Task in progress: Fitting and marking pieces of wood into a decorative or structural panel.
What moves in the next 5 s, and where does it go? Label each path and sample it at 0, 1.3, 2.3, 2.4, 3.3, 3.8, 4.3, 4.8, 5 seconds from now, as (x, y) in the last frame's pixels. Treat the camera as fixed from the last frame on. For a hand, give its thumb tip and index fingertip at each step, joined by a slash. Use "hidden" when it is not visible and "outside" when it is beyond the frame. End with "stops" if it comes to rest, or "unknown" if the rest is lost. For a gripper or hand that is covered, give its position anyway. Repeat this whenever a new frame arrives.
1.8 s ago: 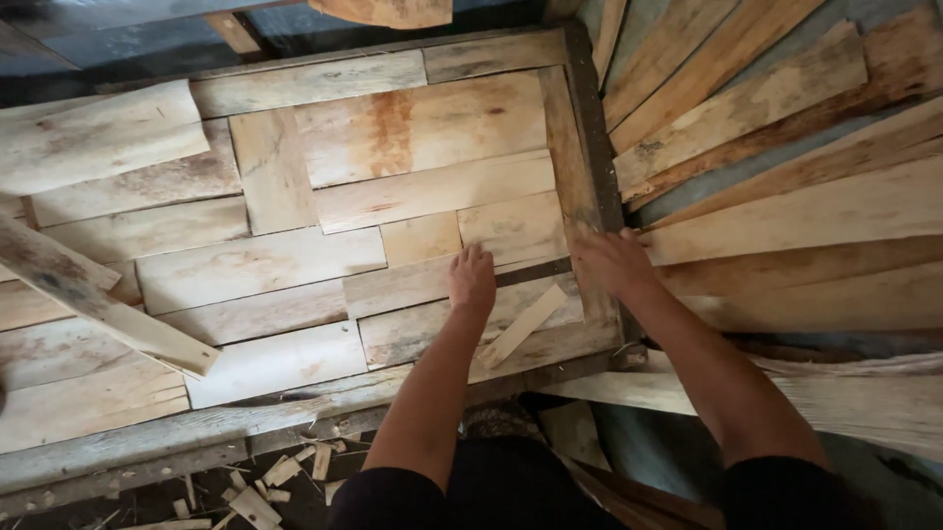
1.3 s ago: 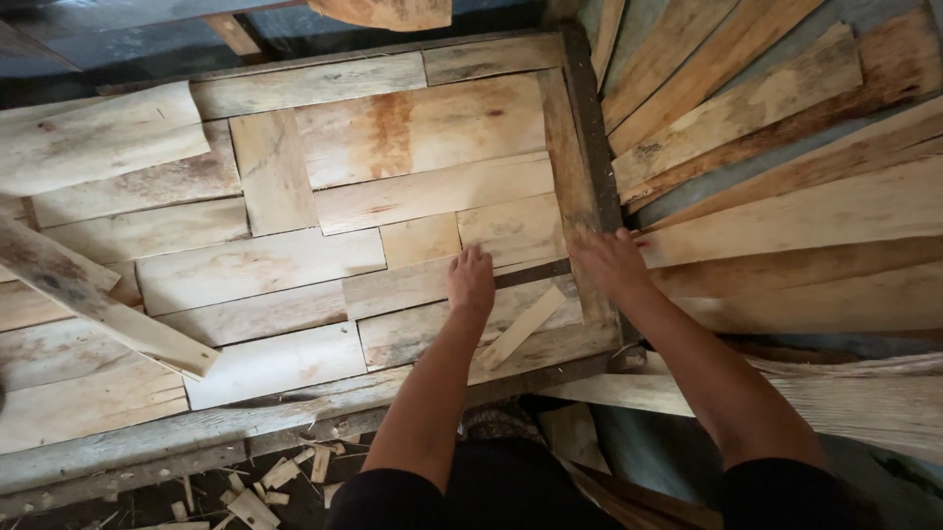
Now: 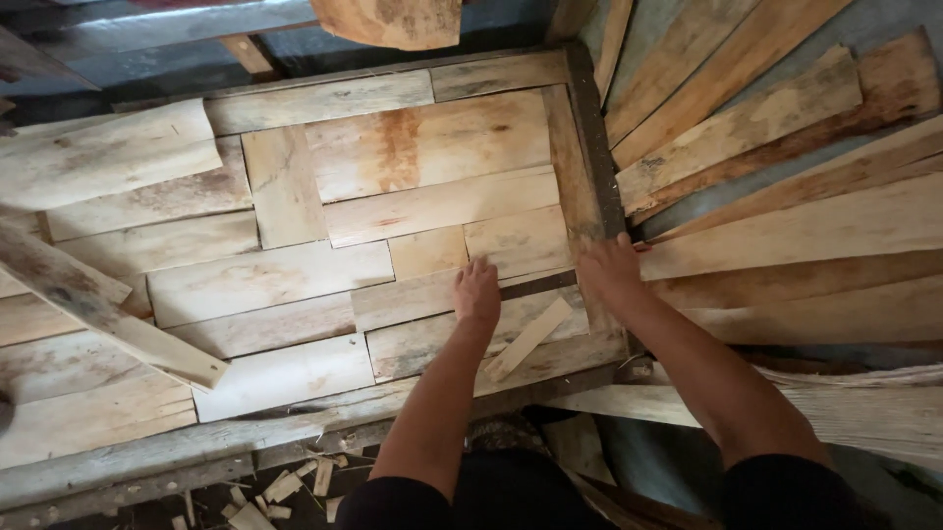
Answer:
red utility knife: (638, 247) (635, 256) (643, 247) (642, 248) (576, 273) (584, 289) (591, 305) stops
left hand: (491, 278)/(493, 271) (487, 280)/(490, 275) (484, 281)/(488, 274) (485, 282)/(489, 275) (487, 285)/(487, 276) (480, 282)/(493, 269) (478, 293)/(494, 267) (464, 286)/(462, 282) (474, 313)/(473, 314)
right hand: (591, 270)/(594, 271) (587, 275)/(575, 266) (588, 267)/(583, 264) (590, 270)/(585, 266) (579, 283)/(579, 272) (577, 294)/(583, 271) (541, 297)/(536, 289) (517, 373)/(514, 362) (539, 366)/(522, 344)

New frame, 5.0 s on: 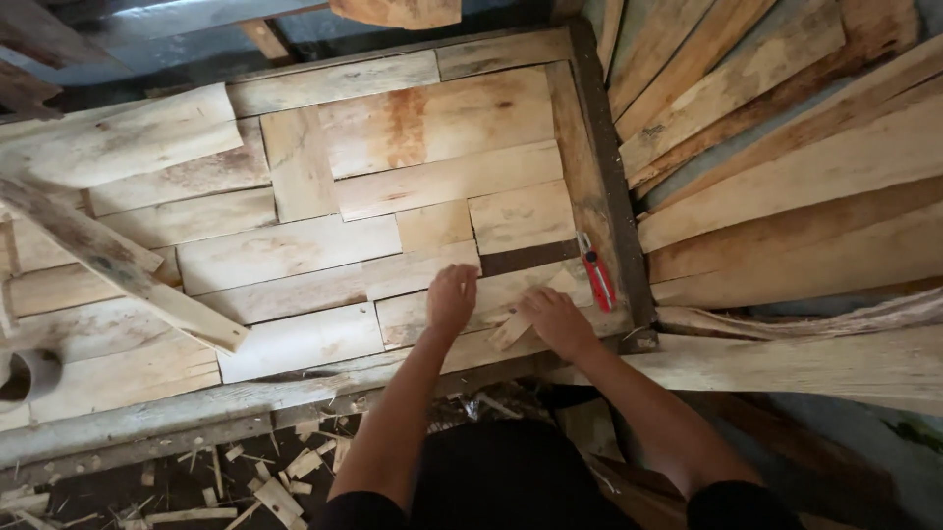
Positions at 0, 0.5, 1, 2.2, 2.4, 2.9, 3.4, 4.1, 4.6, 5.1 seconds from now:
red utility knife: (597, 274) (597, 274) (606, 292) (586, 250) (582, 252) (520, 267) (492, 264) (496, 264) (518, 275) (514, 271)
short narrow veneer strip: (530, 311) (525, 279) (521, 267) (529, 260) stops
left hand: (474, 272)/(473, 273) (460, 291)/(460, 275) (476, 298)/(470, 272) (484, 298)/(476, 272) (484, 299)/(476, 269) (482, 302)/(479, 275) (473, 303)/(480, 275) (478, 307)/(481, 273) (471, 307)/(479, 274) (469, 310)/(473, 280)
right hand: (538, 325)/(522, 304) (531, 288)/(527, 268) (552, 268)/(561, 246) (583, 255)/(590, 241) (578, 259)/(586, 245) (518, 280)/(522, 259) (486, 273)/(495, 261) (491, 271)/(499, 256) (510, 283)/(519, 269) (506, 274)/(513, 260)

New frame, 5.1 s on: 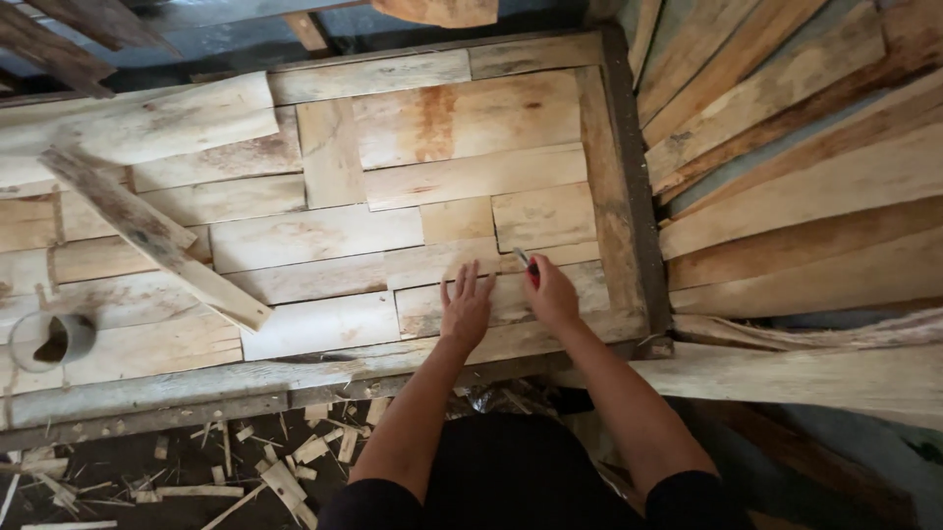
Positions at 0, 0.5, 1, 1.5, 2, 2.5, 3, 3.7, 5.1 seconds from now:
red utility knife: (532, 269) (506, 267) (509, 261) (536, 250) (554, 251) (553, 256) (557, 259) (509, 261) (496, 252)
left hand: (486, 305)/(491, 275) (486, 307)/(465, 266) (485, 310)/(466, 266) (490, 307)/(469, 264) (510, 300)/(500, 258) (508, 302)/(501, 262) (500, 308)/(473, 258) (456, 310)/(448, 267) (399, 296)/(376, 258)
right hand: (525, 271)/(533, 257) (497, 269)/(505, 253) (502, 264)/(512, 252) (527, 254)/(538, 239) (543, 260)/(561, 242) (541, 264)/(557, 247) (546, 267)/(561, 251) (500, 265)/(510, 254) (479, 258)/(497, 254)

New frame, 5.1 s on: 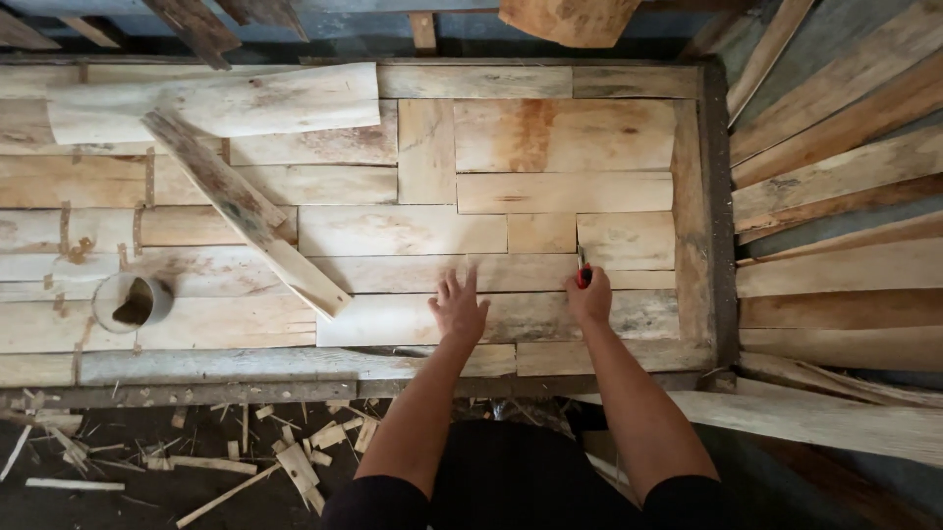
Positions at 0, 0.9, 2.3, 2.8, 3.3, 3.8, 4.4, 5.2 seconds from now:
red utility knife: (584, 272) (593, 268) (607, 280) (613, 278) (619, 284) (582, 277) (369, 240) (381, 129)
wide pale veneer sheet: (218, 106) (218, 106) (218, 106) (218, 106) (218, 106) (218, 106) (218, 106) (242, 107)
left hand: (487, 304)/(470, 264) (484, 296)/(469, 256) (477, 297)/(480, 261) (489, 300)/(485, 271) (501, 301)/(492, 277) (446, 289)/(441, 302) (251, 250)/(255, 257) (249, 201)/(216, 205)
right hand: (565, 276)/(583, 274) (577, 269)/(589, 278) (584, 273)/(594, 276) (585, 276)/(603, 275) (593, 279)/(608, 275) (567, 267)/(576, 269) (381, 225)/(386, 222) (399, 114)/(406, 111)

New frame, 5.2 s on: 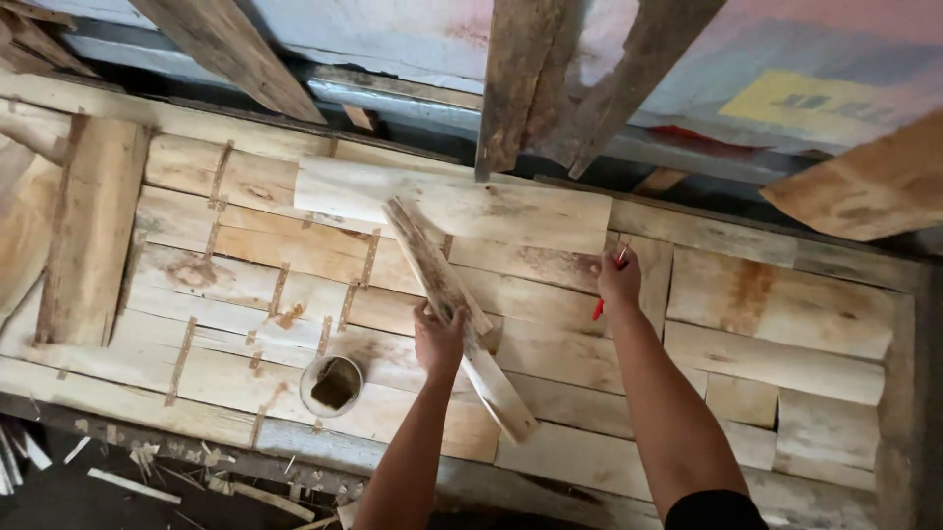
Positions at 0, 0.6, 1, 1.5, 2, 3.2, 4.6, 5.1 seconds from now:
red utility knife: (613, 275) (600, 306) (599, 385) (597, 474) (609, 466) (604, 457) (604, 457) hidden
long dark-stained veneer strips: (454, 312) (437, 322) (438, 342) (494, 438) outside outside (110, 499) outside
wide pale veneer sheet: (454, 206) (447, 226) (405, 253) (421, 343) (415, 405) (348, 429) (171, 305) (135, 262)
left hand: (464, 309)/(426, 302) (436, 323)/(433, 319) (448, 350)/(443, 344) (415, 382)/(443, 364) (423, 444)/(426, 428) (353, 484)/(354, 457) (122, 374)/(140, 361) (47, 320)/(71, 314)
right hand: (605, 249)/(611, 247) (589, 269)/(593, 283) (592, 347)/(592, 353) (583, 429)/(584, 436) (608, 452)/(617, 440) (412, 523)/(409, 491) (216, 347)/(226, 331) (161, 297)/(170, 286)

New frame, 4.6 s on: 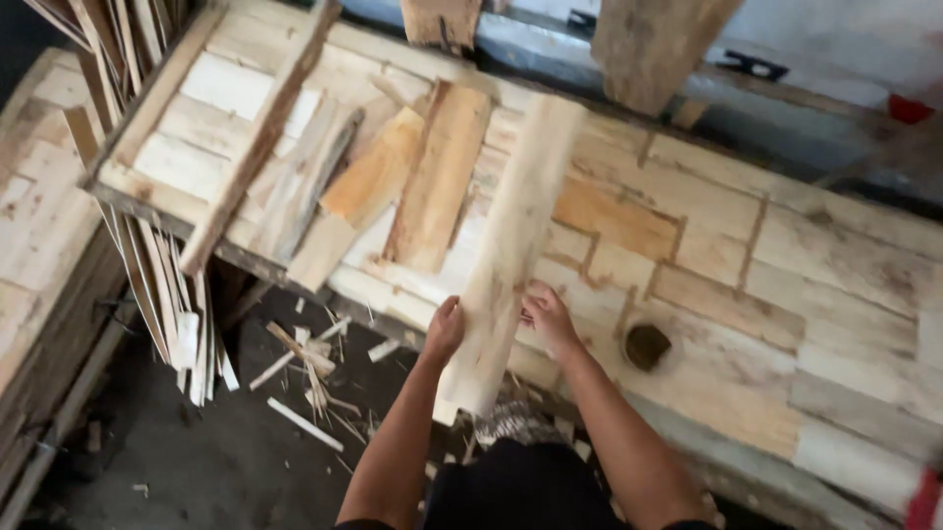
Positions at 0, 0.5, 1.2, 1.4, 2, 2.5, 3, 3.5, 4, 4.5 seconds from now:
long dark-stained veneer strips: (445, 411) (363, 325) (303, 247) hidden hidden hidden hidden hidden hidden hidden
wide pale veneer sheet: (510, 258) (480, 215) (436, 177) (418, 173) stops
left hand: (459, 307)/(463, 300) (410, 249)/(415, 249) (368, 183)/(360, 185) (369, 131)/(360, 124) (403, 13)/(418, 21) (434, 122)/(427, 143) (391, 21)/(414, 21) (435, 189)/(439, 191) (389, 77)/(409, 84) (409, 83)/(394, 69)
right hand: (526, 303)/(527, 292) (480, 251)/(483, 243) (442, 208)/(455, 208) (459, 127)/(482, 116) outside (468, 26)/(489, 25) (432, 128)/(434, 124) (442, 71)/(473, 77) (420, 131)/(431, 134) (473, 20)/(506, 22)

